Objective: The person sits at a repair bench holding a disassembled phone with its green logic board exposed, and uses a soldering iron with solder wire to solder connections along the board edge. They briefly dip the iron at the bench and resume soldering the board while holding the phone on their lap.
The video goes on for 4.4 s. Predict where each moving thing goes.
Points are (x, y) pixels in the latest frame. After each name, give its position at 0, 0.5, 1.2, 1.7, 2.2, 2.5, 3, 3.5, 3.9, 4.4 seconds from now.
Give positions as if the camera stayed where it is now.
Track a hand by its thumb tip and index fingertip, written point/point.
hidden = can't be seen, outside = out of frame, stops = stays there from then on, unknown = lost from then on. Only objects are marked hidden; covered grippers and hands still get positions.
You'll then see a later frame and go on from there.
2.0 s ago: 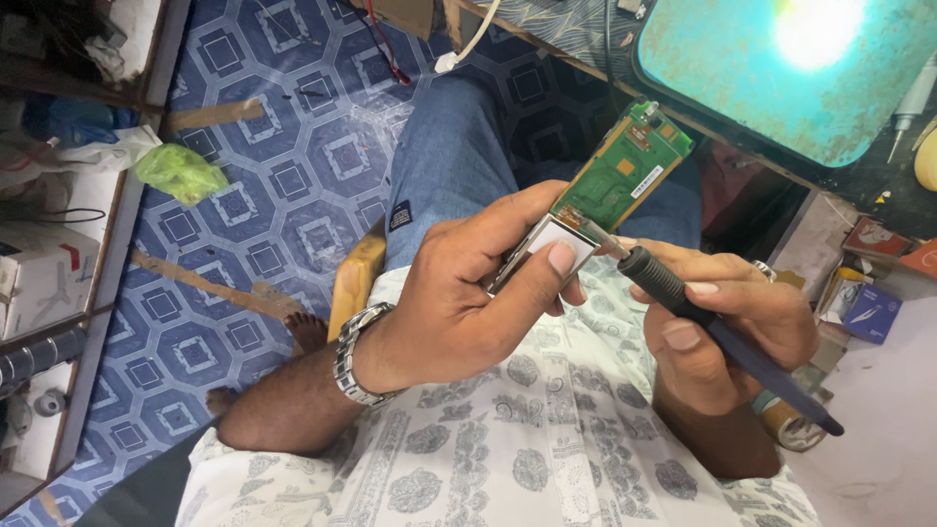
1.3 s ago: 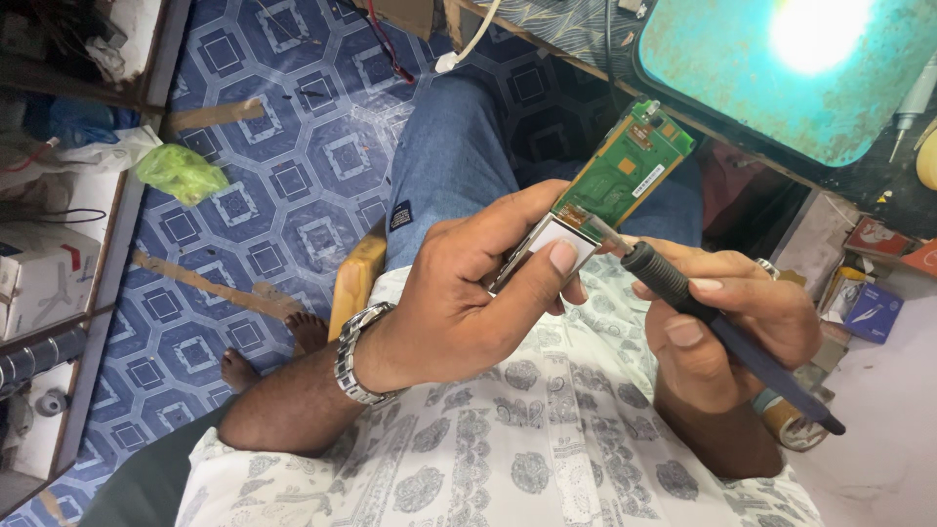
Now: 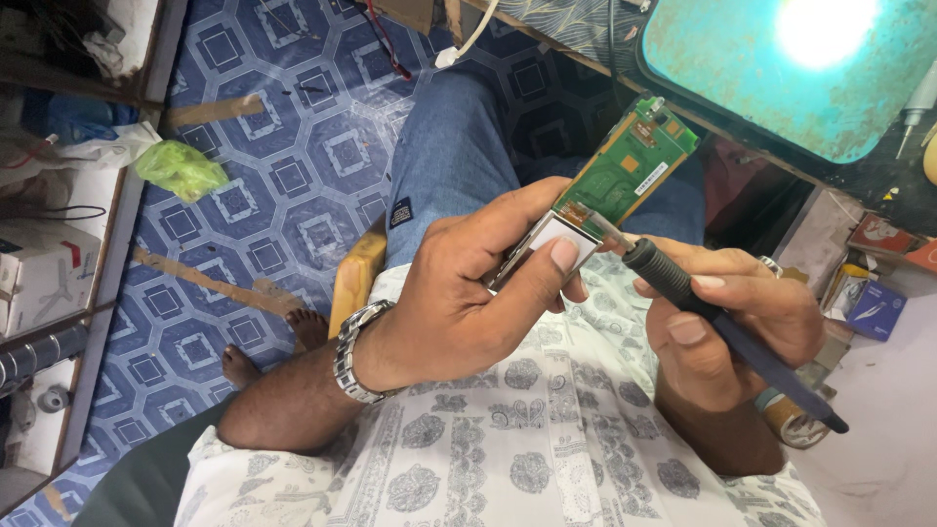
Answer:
right hand: (692, 314)/(715, 273) (692, 316)/(712, 278) (693, 314)/(714, 277) (691, 314)/(712, 278) (693, 315)/(714, 275) (691, 317)/(715, 274) (692, 316)/(713, 276) (689, 317)/(712, 276) (698, 316)/(715, 275) (710, 318)/(727, 268)

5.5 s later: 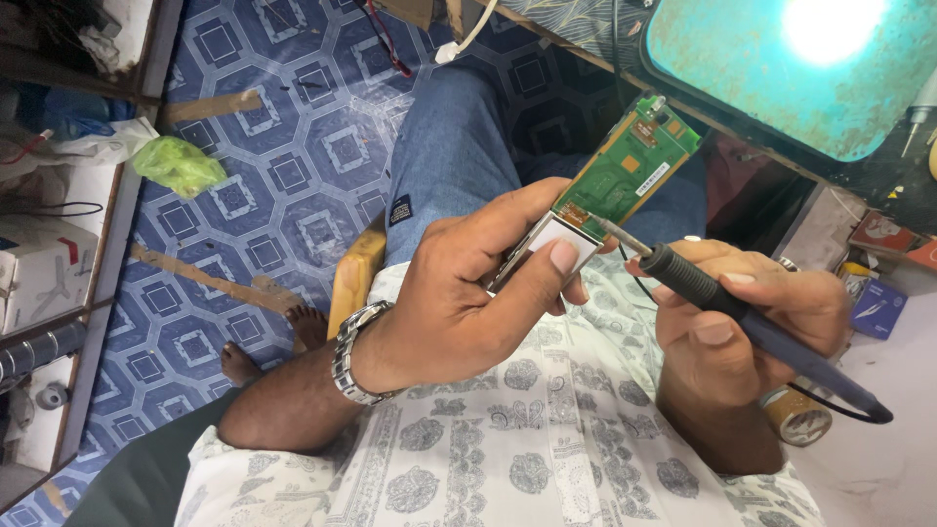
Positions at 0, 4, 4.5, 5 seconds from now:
disassembled phone with green circuit board: (599, 195) (489, 188) stops
left hand: (570, 252)/(598, 204) (480, 201)/(506, 185) stops

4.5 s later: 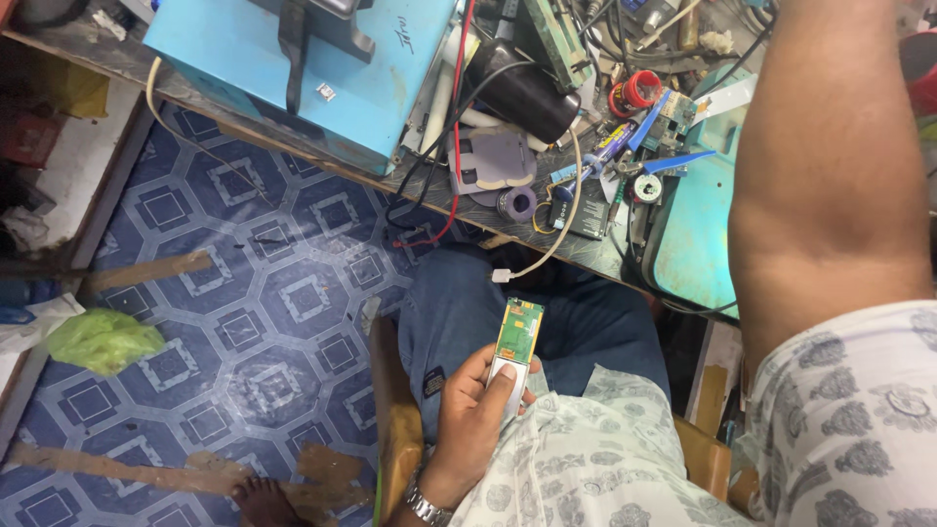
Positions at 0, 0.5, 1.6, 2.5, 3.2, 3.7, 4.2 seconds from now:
disassembled phone with green circuit board: (514, 354) (511, 350) (561, 377) (541, 408) (555, 416) (550, 417) (560, 414)
soldering iron with dark handle: hidden hidden (781, 448) (841, 401) (875, 385) (876, 375) (919, 450)
left hand: (511, 368)/(526, 349) (509, 366)/(522, 344) (557, 403)/(563, 370) (538, 438)/(544, 398) (550, 443)/(560, 407) (545, 446)/(554, 406) (555, 442)/(565, 406)

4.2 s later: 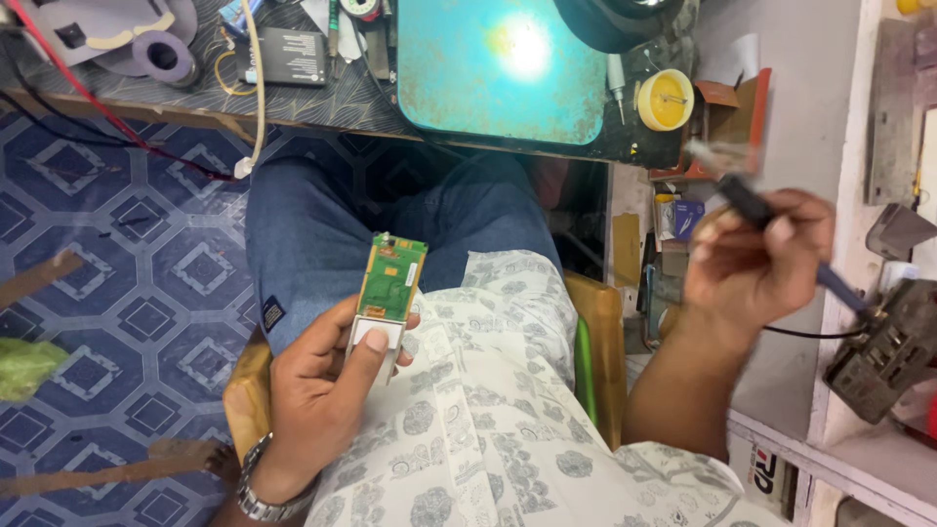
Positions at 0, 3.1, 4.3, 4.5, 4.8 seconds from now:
disassembled phone with green circuit board: (384, 305) (350, 283) (409, 317) (423, 320) (423, 333)
soldering iron with dark handle: (779, 231) hidden (619, 315) (626, 330) (625, 358)
left hand: (380, 335)/(393, 295) (350, 322)/(357, 273) (406, 369)/(421, 299) (414, 381)/(419, 303) (419, 402)/(394, 311)
right hand: (781, 222)/(773, 201) outside (631, 345)/(633, 306) (638, 358)/(638, 314) (597, 363)/(631, 314)

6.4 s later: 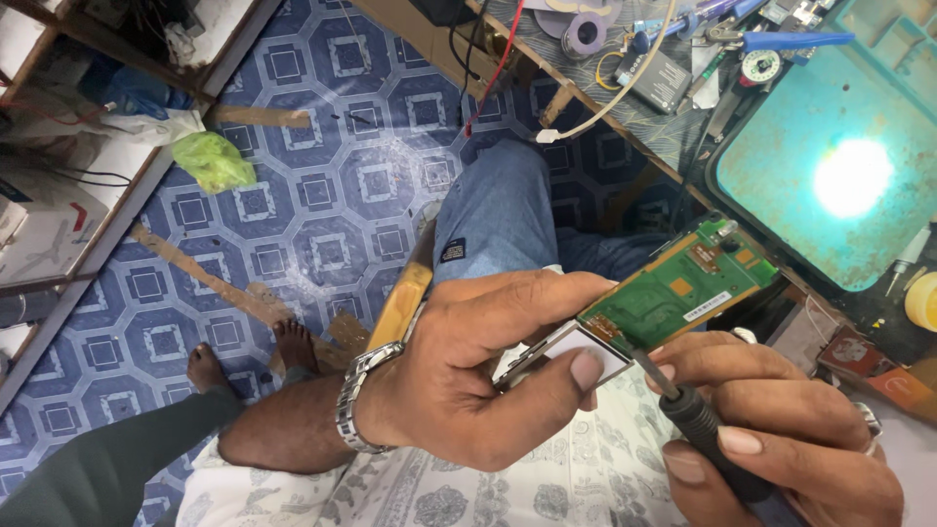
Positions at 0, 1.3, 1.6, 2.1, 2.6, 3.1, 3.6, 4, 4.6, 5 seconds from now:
soldering iron with dark handle: (717, 445) (728, 445) (736, 448) (735, 446) (715, 439) (718, 441) (718, 442) stops
right hand: (658, 445)/(746, 424) (661, 445)/(756, 425) (673, 452)/(765, 431) (684, 470)/(764, 437) (682, 456)/(750, 413) stops

